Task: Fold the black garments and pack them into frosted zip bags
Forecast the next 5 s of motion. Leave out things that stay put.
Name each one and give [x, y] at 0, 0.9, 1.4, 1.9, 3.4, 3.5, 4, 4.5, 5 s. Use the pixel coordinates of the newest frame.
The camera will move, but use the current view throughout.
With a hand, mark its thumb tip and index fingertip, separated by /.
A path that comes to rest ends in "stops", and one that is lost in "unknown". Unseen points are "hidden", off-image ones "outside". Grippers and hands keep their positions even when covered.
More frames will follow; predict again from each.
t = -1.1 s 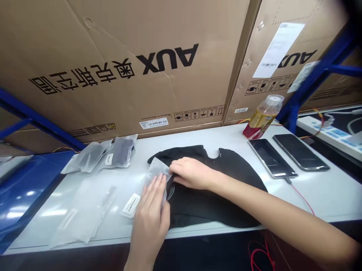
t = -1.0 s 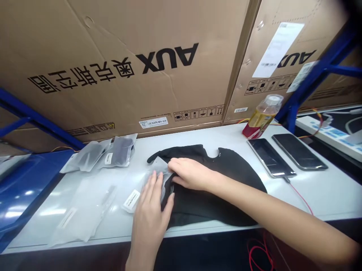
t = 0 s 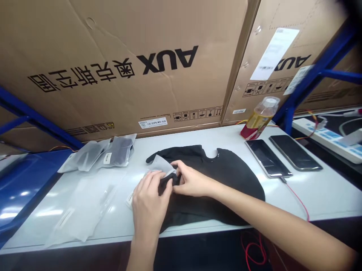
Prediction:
frosted zip bag: [154, 179] [153, 181] [157, 178] [158, 184] [157, 190] [158, 186] [157, 180] [158, 180] [162, 175]
black garment: [168, 181] [158, 181] [158, 180] [158, 187] [159, 188] [161, 186] hidden hidden hidden
left hand: [166, 181]/[167, 176] [164, 193]/[178, 169] [161, 203]/[167, 180] [153, 212]/[160, 195] [154, 210]/[159, 193] [160, 199]/[162, 181] [166, 192]/[174, 178] [172, 197]/[177, 179] [167, 190]/[176, 178]
right hand: [174, 189]/[169, 170] [183, 172]/[179, 175] [180, 171]/[179, 173] [178, 183]/[172, 183] [177, 189]/[176, 188] [176, 191]/[175, 190] [180, 180]/[177, 178] [183, 181]/[183, 181] [181, 179]/[180, 180]

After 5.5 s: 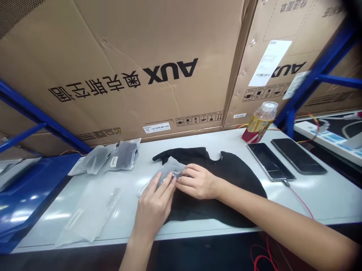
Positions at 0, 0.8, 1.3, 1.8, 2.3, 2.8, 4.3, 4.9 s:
frosted zip bag: [164, 177] [165, 180] [106, 141] [115, 152] stops
black garment: [213, 188] [213, 188] [213, 188] [209, 185] [209, 182] [212, 184] [206, 187] [205, 191]
left hand: [170, 189]/[178, 180] [168, 194]/[176, 185] [112, 152]/[113, 142] [173, 180]/[175, 166] [192, 208]/[197, 186] [186, 189]/[190, 177] [163, 169]/[173, 169] [169, 210]/[178, 194]
right hand: [180, 184]/[178, 185] [200, 158]/[198, 161] [208, 180]/[204, 176] [215, 190]/[205, 176] [229, 191]/[221, 174] [237, 163]/[235, 158] [218, 172]/[213, 174] [249, 231]/[236, 219]

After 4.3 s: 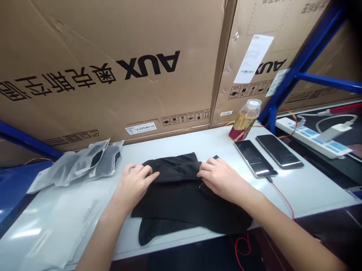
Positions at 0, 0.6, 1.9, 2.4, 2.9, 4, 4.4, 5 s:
frosted zip bag: hidden hidden hidden hidden hidden [76, 226] [76, 226] [93, 207]
black garment: [189, 197] [191, 199] [192, 190] [196, 187] [188, 191] stops
left hand: [146, 176]/[158, 174] [154, 220]/[164, 202] [193, 206]/[199, 184] [221, 210]/[215, 183] [189, 221]/[197, 201] [187, 196]/[186, 174] [182, 201]/[185, 183] [102, 212]/[100, 210]
right hand: [205, 175]/[200, 177] [236, 234]/[223, 223] [224, 192]/[219, 175] [227, 175]/[229, 164] [217, 182]/[218, 178] [197, 188]/[186, 173] [194, 193]/[185, 176] [193, 193]/[185, 177]

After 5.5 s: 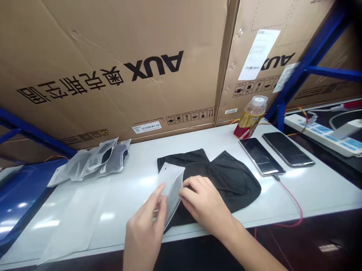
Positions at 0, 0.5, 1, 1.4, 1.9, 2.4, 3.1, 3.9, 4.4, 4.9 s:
frosted zip bag: [169, 192] [160, 192] [162, 193] [160, 198] [149, 197] [148, 199] [146, 210] [144, 213] [145, 207] [147, 210]
black garment: [191, 187] [190, 188] [190, 185] [180, 177] [166, 187] [159, 197] [152, 208] [148, 213] [156, 203] [158, 205]
left hand: [162, 201]/[163, 188] [154, 188]/[163, 179] [160, 187]/[167, 177] [162, 181]/[167, 173] [156, 180]/[159, 173] [156, 186]/[158, 175] [155, 192]/[161, 174] [149, 195]/[152, 178] [163, 220]/[154, 190] [159, 217]/[158, 191]
right hand: [184, 195]/[181, 196] [192, 206]/[180, 182] [192, 191]/[179, 177] [185, 190]/[174, 173] [165, 201]/[163, 190] [164, 207]/[157, 199] [155, 215]/[149, 200] [157, 224]/[142, 208] [160, 202]/[159, 184] [160, 196]/[160, 192]

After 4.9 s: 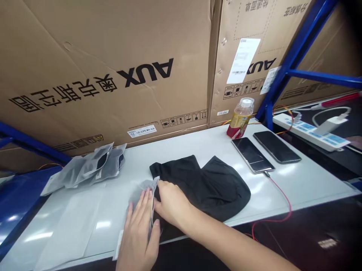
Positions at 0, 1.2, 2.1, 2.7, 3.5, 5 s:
frosted zip bag: [141, 211] [161, 190] [160, 195] [161, 195] [160, 199] [88, 156]
black garment: [154, 207] [165, 190] [163, 195] [163, 195] [162, 199] [97, 148]
left hand: [155, 219]/[154, 193] [172, 210]/[174, 185] [154, 235]/[170, 217] [155, 234]/[162, 234] [158, 234]/[166, 236] [99, 166]/[93, 163]
right hand: [157, 198]/[156, 194] [182, 178]/[182, 183] [183, 193]/[179, 191] [165, 226]/[165, 224] [184, 193]/[185, 195] [200, 191]/[193, 173]

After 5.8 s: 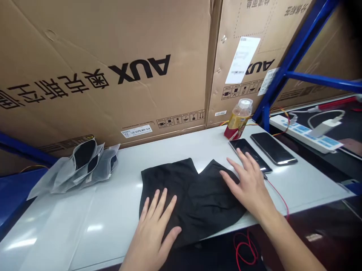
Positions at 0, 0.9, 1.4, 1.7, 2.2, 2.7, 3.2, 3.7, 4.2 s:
black garment: [192, 203] [180, 204] [184, 205] [185, 213] [180, 204] [190, 201] [175, 202] [185, 197] [184, 196]
left hand: [175, 225]/[177, 198] [154, 176]/[159, 167] [158, 223]/[162, 204] [148, 251]/[161, 233] [201, 226]/[208, 200] [219, 225]/[217, 194] [186, 238]/[195, 227] [169, 235]/[182, 220] [169, 235]/[181, 219]
right hand: [223, 173]/[224, 161] [191, 167]/[185, 159] [219, 211]/[204, 190] [241, 225]/[236, 222] [217, 199]/[206, 188] [237, 198]/[248, 203] [182, 215]/[179, 203] [207, 197]/[212, 199] [208, 199]/[198, 188]

